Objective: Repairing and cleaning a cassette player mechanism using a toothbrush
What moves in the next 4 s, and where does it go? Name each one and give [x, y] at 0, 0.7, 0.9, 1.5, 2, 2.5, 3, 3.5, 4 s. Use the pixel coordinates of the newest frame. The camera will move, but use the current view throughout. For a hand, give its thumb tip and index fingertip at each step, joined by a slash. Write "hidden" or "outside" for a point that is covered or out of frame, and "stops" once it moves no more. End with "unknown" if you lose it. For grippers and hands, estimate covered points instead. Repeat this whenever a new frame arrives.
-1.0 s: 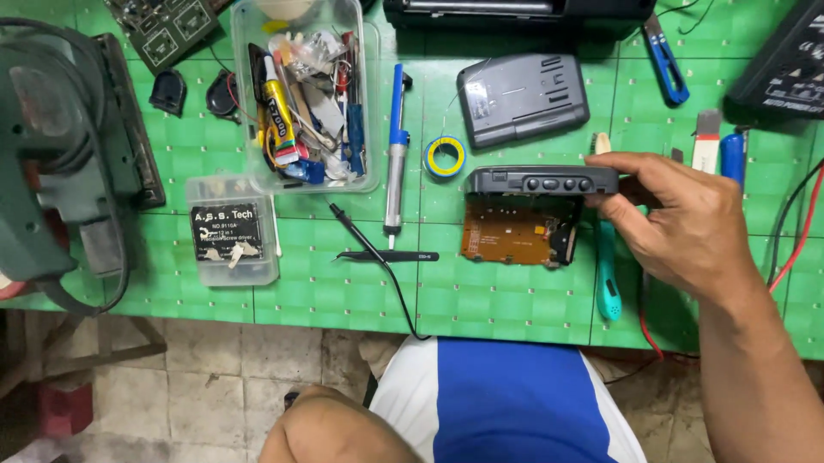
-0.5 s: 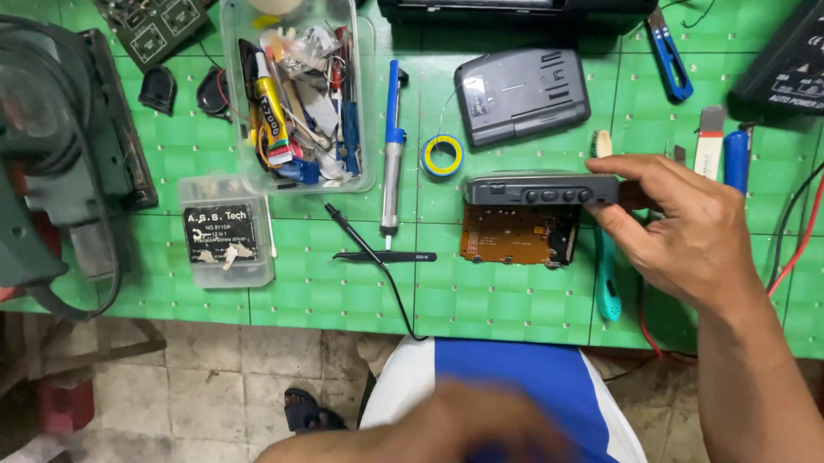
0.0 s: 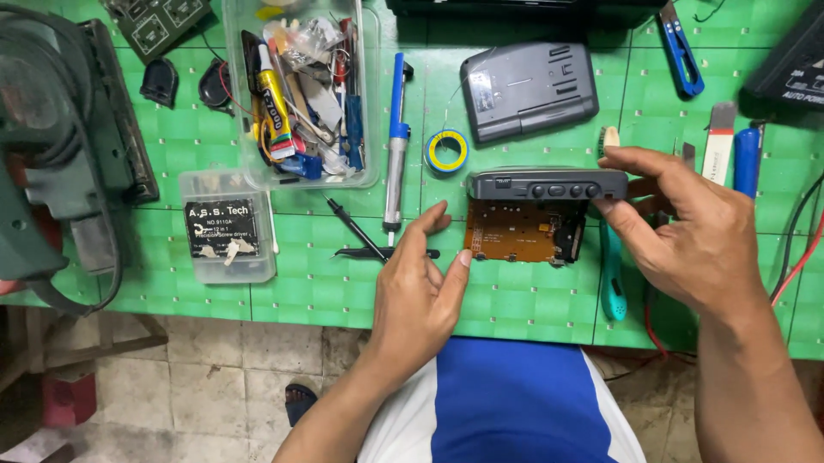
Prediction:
dark gray cassette player body: [547, 185] [546, 178] [547, 177] [545, 178] [543, 177] [533, 204] [524, 225] [523, 238] [523, 238]
brown and green cassette player circuit board: [523, 233] [527, 232] [526, 232] [527, 235] [531, 249] [548, 258] [538, 220] [531, 210] [524, 211]
left hand: [464, 256]/[442, 207] [469, 211]/[465, 202] [480, 210]/[469, 205] [484, 209]/[473, 212] [453, 249]/[476, 233] [475, 256]/[485, 239] [473, 216]/[470, 229] [473, 213]/[469, 228] [466, 232]/[466, 213]
right hand: [605, 198]/[610, 156] [606, 184]/[606, 156] [605, 181]/[605, 155] [604, 181]/[602, 155] [604, 182]/[605, 158] [587, 207]/[585, 165] [620, 214]/[578, 168] [607, 192]/[594, 170] [586, 205]/[585, 171]

